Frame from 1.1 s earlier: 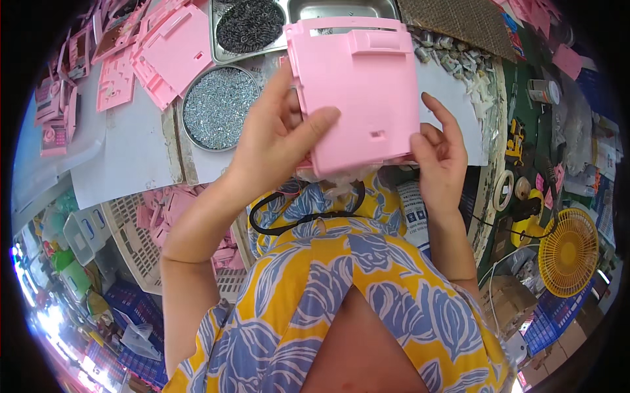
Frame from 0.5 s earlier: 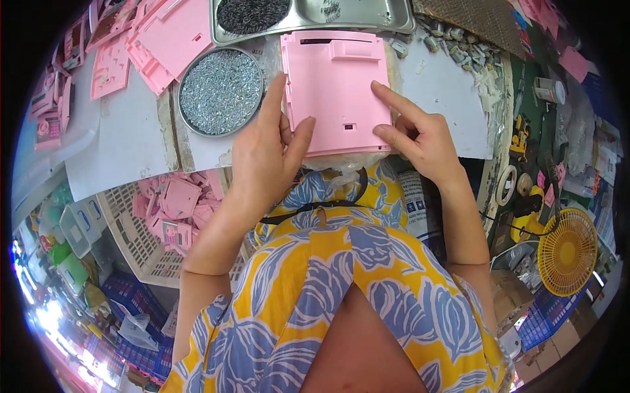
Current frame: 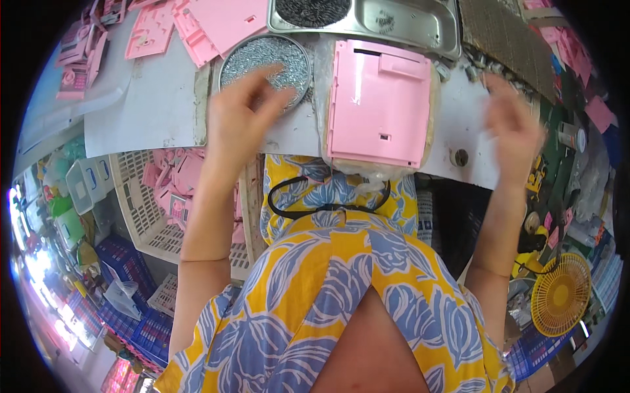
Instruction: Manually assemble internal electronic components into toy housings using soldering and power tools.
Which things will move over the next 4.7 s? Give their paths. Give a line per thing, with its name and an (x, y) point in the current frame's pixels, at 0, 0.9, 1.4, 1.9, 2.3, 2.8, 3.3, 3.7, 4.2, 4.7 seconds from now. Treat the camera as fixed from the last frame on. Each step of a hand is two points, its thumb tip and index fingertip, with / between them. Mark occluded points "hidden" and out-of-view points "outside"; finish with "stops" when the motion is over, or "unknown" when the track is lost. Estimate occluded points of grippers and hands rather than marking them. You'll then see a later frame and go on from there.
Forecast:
grey electric screwdriver: hidden (562, 118) (542, 155) (549, 185) (522, 214) (549, 222) (545, 140) (553, 131) (558, 162) (550, 162)
left hand: (295, 95)/(289, 71) (359, 130)/(360, 125) (382, 147)/(384, 137) (276, 63)/(263, 64) (391, 154)/(379, 145) (410, 171)/(417, 162) (281, 80)/(270, 73) (277, 61)/(261, 68) (399, 147)/(396, 137) (398, 146)/(395, 139)
right hand: (502, 102)/(501, 77) (557, 127)/(547, 50) (503, 195)/(513, 117) (509, 178)/(517, 133) (460, 194)/(481, 172) (522, 241)/(537, 197) (498, 119)/(508, 98) (516, 120)/(521, 84) (536, 201)/(546, 134) (517, 200)/(528, 137)

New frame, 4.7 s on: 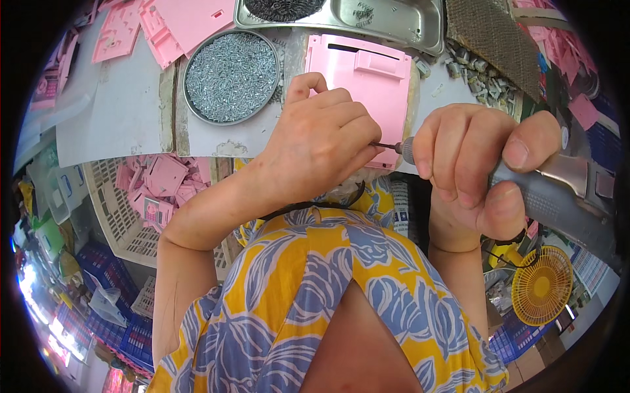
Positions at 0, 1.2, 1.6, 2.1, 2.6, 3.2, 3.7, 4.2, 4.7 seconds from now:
grey electric screwdriver: (539, 192) (552, 69) (508, 75) outside outside (360, 10) (386, 11) (391, 33) (300, 104)
left hand: (369, 147)/(365, 141) (361, 120)/(363, 113) (345, 110)/(340, 98) (248, 74)/(241, 74) (277, 85)/(270, 80) (303, 117)/(297, 102) (304, 116)/(287, 111) (291, 99)/(273, 102) (308, 123)/(298, 116)
right hand: (498, 228)/(518, 163) (506, 45)/(503, 15) (476, 95)/(455, 18) outside outside (395, 88)/outside (361, 47)/outside (286, 58)/(297, 35) (275, 125)/(248, 53)

